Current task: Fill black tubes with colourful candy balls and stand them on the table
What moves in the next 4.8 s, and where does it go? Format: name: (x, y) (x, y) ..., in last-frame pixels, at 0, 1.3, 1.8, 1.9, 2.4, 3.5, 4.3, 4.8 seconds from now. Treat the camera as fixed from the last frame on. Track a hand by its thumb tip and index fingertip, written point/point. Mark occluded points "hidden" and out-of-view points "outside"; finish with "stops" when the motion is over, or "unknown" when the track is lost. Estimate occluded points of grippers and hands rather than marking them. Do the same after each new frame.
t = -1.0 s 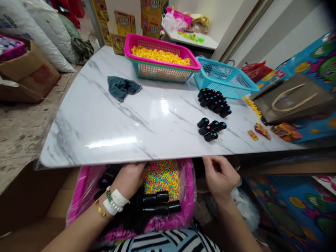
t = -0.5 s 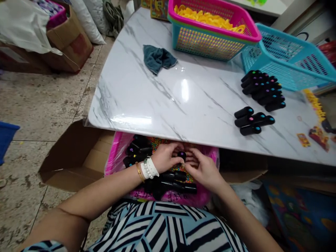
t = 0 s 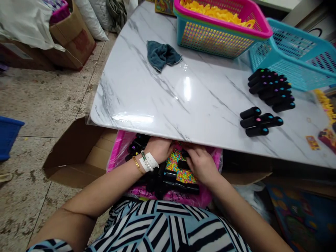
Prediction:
black tube with blue tip: (257, 131) (257, 131) (257, 131) (257, 131) (257, 131) (257, 131) (257, 131) (250, 151)
black tube with purple tip: (183, 165) hidden (211, 161) (235, 157) (222, 157) (272, 129) stops
black tube with blue tip: hidden (176, 149) (185, 154) (184, 154) (187, 152) (191, 155) stops
left hand: (176, 145)/(178, 136) (177, 152)/(180, 142) (181, 158)/(189, 152) (180, 157)/(189, 151) (185, 155)/(191, 147) (188, 159)/(193, 152) (180, 155)/(191, 149) (186, 157)/(190, 150)
right hand: (188, 156)/(183, 149) (185, 168)/(181, 166) (216, 166)/(216, 156) (234, 162)/(240, 152) (226, 163)/(225, 152) (240, 152)/(240, 149) (254, 134)/(275, 126) (245, 154)/(261, 141)

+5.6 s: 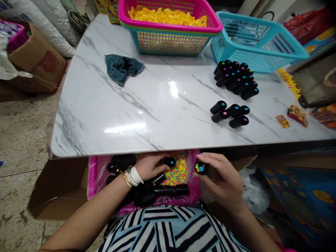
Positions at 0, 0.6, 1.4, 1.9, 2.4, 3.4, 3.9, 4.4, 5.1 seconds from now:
black tube with blue tip: (201, 167) (208, 162) (229, 123) stops
black tube with blue tip: (169, 162) (169, 162) (174, 162) (172, 164) (170, 166) (167, 173) (226, 146) (240, 119) (240, 119)
black tube with blue tip: hidden hidden hidden hidden hidden (154, 166) (157, 162) (162, 160) (170, 161)
left hand: (168, 167)/(171, 158) (169, 167)/(171, 158) (171, 167)/(173, 158) (160, 162)/(159, 151) (157, 169)/(157, 160) (154, 172)/(159, 163) (159, 166)/(164, 156) (164, 164)/(168, 155) (154, 171)/(155, 161)
right hand: (199, 170)/(200, 158) (205, 167)/(210, 155) (179, 173)/(178, 159) (173, 168)/(170, 167) (174, 171)/(169, 163) (169, 174)/(163, 169) (223, 152)/(230, 141) (250, 126)/(261, 115) (174, 165)/(173, 155)

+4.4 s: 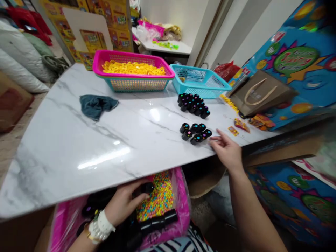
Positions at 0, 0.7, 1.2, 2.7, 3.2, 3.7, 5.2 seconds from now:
black tube with blue tip: (145, 188) (155, 187) hidden (174, 185) (213, 136) (212, 135) hidden
left hand: (147, 193)/(151, 181) (137, 204)/(138, 191) (136, 226)/(139, 204) (134, 214)/(137, 203) (130, 192)/(138, 183) (161, 186)/(164, 154) (187, 120)/(183, 109)
right hand: (213, 141)/(218, 130) (159, 191)/(157, 180) (155, 193)/(149, 185) (173, 190)/(172, 179) (212, 139)/(215, 133) (199, 149)/(218, 134) (191, 127)/(212, 117)

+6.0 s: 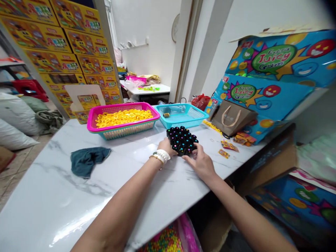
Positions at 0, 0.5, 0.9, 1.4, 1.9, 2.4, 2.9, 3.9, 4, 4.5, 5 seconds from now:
black tube with purple tip: hidden hidden hidden hidden outside outside outside outside (186, 234) (185, 182) (185, 182)
right hand: (185, 156)/(194, 146) (191, 165)/(195, 169) outside outside outside outside outside outside (186, 241)/(183, 223) outside/(168, 248) outside

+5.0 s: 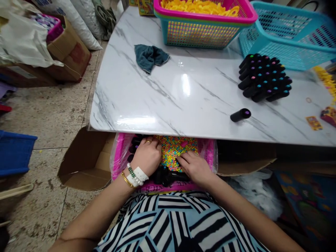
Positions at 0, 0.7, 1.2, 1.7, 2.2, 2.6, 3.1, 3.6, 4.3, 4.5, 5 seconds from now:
black tube with blue tip: hidden hidden (239, 144) (256, 119) stops
black tube with blue tip: hidden (179, 155) (181, 149) (186, 154) (182, 162) (183, 156) (183, 163) (278, 144) (272, 138) (271, 121) (270, 116)
left hand: (162, 153)/(160, 148) (181, 159)/(181, 151) (184, 154)/(185, 146) (190, 159)/(186, 151) (173, 152)/(173, 146) (153, 159)/(153, 145) (152, 162)/(155, 149) (157, 152)/(156, 147) (182, 159)/(184, 153) (180, 155)/(182, 149) (184, 161)/(184, 155)
right hand: (183, 164)/(178, 159) (184, 161)/(180, 158) (234, 148)/(239, 138) (208, 159)/(204, 149) (187, 162)/(182, 152) (184, 161)/(181, 155) (187, 167)/(185, 159) (261, 152)/(274, 140) (264, 144)/(275, 136) (267, 124)/(276, 117) (190, 163)/(185, 151)

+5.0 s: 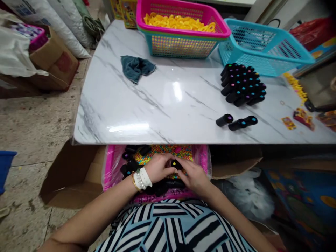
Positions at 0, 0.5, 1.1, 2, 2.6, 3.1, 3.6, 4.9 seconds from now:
black tube with yellow tip: (175, 165) (177, 167) (222, 147) (226, 131) stops
black tube with blue tip: hidden hidden hidden (178, 161) (166, 169) (195, 166) (244, 130) (244, 131)
black tube with blue tip: hidden hidden hidden hidden hidden hidden (170, 158) (217, 164)
left hand: (177, 169)/(177, 163) (162, 157)/(162, 151) (146, 152)/(138, 144) (156, 156)/(151, 148) (149, 147)/(142, 142) (157, 148)/(154, 142) (173, 163)/(174, 155) (183, 162)/(186, 147)
right hand: (183, 170)/(177, 159) (180, 169)/(173, 163) (217, 151)/(224, 144) (179, 165)/(179, 156) (169, 172)/(165, 165) (195, 172)/(193, 162) (246, 138)/(260, 129) (215, 166)/(215, 156)

